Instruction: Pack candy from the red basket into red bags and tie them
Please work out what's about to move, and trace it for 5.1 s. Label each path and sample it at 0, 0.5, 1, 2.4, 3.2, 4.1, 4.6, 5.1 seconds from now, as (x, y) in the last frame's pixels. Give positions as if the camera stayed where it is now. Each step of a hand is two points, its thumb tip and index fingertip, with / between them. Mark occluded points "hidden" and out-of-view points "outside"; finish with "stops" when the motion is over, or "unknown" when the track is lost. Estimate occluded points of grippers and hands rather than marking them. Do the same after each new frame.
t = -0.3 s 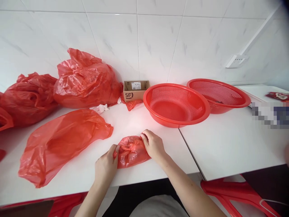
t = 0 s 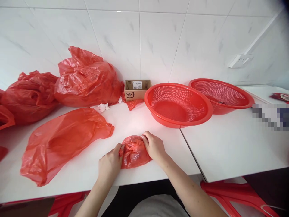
small filled red plastic bag: (135, 152) (135, 154) (138, 156) (149, 150) (142, 152) (133, 155) (134, 152) (138, 154)
left hand: (121, 149)/(122, 152) (114, 146)/(120, 150) (123, 137)/(129, 131) (133, 129)/(134, 138) (137, 128)/(131, 146) (135, 141)/(132, 141) (135, 134)/(133, 136) (139, 139)/(135, 140)
right hand: (143, 136)/(142, 141) (151, 123)/(149, 134) (131, 135)/(136, 134) (150, 108)/(141, 126) (141, 122)/(137, 117) (143, 143)/(139, 147) (140, 140)/(138, 131) (141, 140)/(138, 136)

